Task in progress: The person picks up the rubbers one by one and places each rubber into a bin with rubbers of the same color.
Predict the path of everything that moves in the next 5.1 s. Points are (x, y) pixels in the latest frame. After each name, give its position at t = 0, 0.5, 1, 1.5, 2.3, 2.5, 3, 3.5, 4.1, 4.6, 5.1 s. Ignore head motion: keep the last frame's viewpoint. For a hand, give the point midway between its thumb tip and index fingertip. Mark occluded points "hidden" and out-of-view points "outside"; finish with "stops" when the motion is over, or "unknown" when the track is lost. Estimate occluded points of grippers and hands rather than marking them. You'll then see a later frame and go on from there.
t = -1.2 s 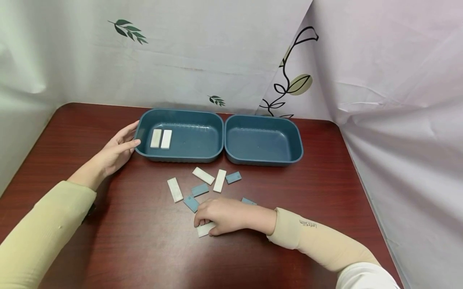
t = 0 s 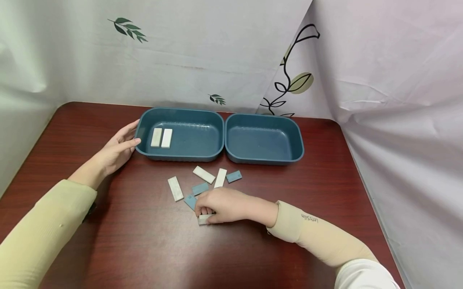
white rectangular rubber: (208, 219) (208, 206) (204, 190) (197, 173) (193, 144) (191, 142) (187, 140) (184, 138) (183, 136) (179, 137) (179, 137)
right hand: (199, 222) (197, 207) (193, 188) (187, 169) (185, 136) (184, 134) (182, 132) (180, 129) (179, 128) (176, 129) (176, 130)

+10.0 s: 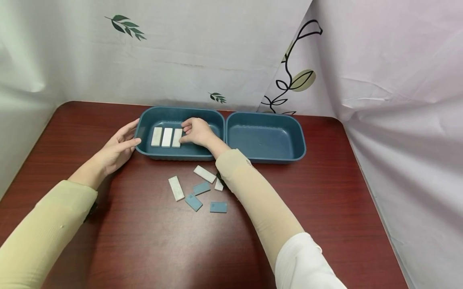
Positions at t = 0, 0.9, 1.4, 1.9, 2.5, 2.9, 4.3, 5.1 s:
right hand: (175, 133) (187, 131) (197, 145) (206, 162) (216, 175) stops

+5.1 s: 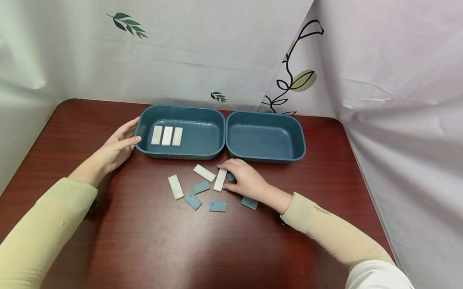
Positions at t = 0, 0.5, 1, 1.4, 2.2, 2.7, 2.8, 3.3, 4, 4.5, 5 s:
white rectangular rubber: (220, 180) (220, 181) (218, 183) (216, 185) (212, 185) (208, 179) (208, 178) (209, 158) (203, 142) (198, 137) (196, 135)
right hand: (216, 177) (216, 179) (214, 180) (212, 180) (206, 180) (203, 174) (203, 172) (205, 151) (200, 133) (194, 128) (191, 126)

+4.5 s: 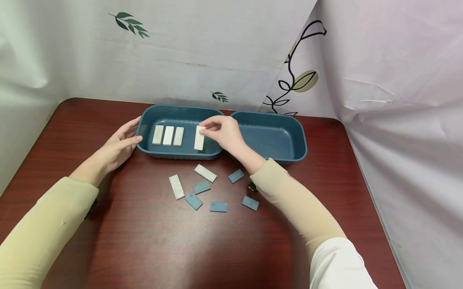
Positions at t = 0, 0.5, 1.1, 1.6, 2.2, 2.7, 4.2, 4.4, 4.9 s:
white rectangular rubber: (200, 137) (197, 135) (192, 135) (189, 137) stops
right hand: (196, 128) (193, 126) (187, 125) (184, 127) (184, 127) (185, 130) stops

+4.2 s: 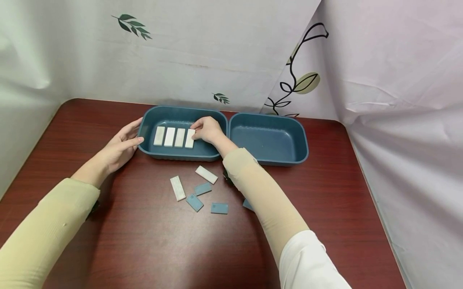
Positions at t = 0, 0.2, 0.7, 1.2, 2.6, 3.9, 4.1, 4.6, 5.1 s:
right hand: (186, 133) (186, 133) (186, 132) (187, 130) (190, 135) (208, 170) (210, 174) stops

